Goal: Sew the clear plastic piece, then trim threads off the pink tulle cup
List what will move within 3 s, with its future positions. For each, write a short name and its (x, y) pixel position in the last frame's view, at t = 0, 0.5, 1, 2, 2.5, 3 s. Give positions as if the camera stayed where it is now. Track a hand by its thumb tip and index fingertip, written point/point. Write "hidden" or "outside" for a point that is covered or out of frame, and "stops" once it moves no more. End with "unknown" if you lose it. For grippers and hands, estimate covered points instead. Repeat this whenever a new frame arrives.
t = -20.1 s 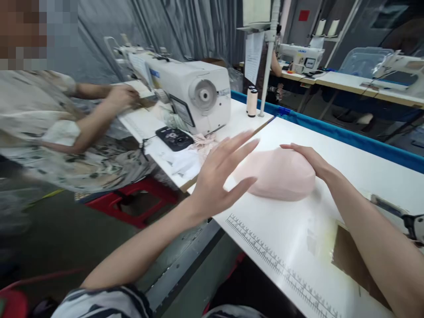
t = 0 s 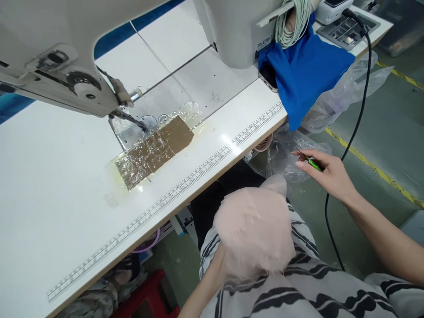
pink tulle cup: hidden (247, 222) (248, 227) (258, 233) stops
green and black thread snips: (311, 162) (293, 205) (305, 173) (284, 168) (292, 182) (288, 181)
right hand: (297, 164)/(293, 155) (279, 206)/(270, 194) (292, 172)/(288, 181) (265, 173)/(268, 177) (288, 186)/(275, 176) (282, 185)/(271, 175)

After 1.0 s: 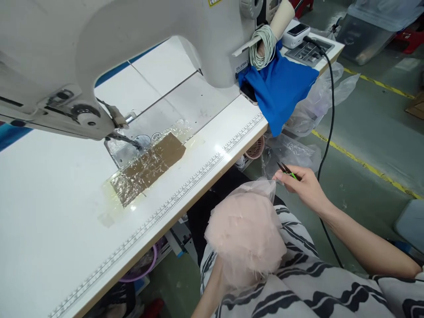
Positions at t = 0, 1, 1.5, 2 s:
pink tulle cup: (245, 232) (257, 239) stops
green and black thread snips: (290, 172) (271, 170) (280, 182) (277, 182)
left hand: (229, 246)/(239, 247) (221, 252)/(233, 237) (225, 251)/(240, 242) (224, 254)/(236, 240)
right hand: (277, 173)/(277, 182) (254, 177)/(258, 180) (276, 187)/(265, 178) (271, 186)/(261, 179)

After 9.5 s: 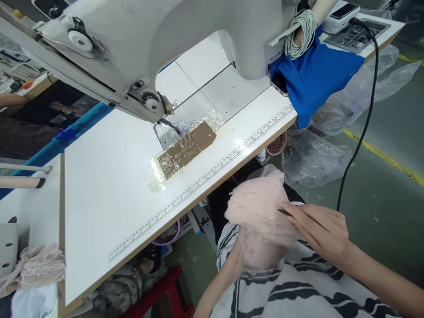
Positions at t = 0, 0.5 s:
green and black thread snips: (288, 213) (304, 216)

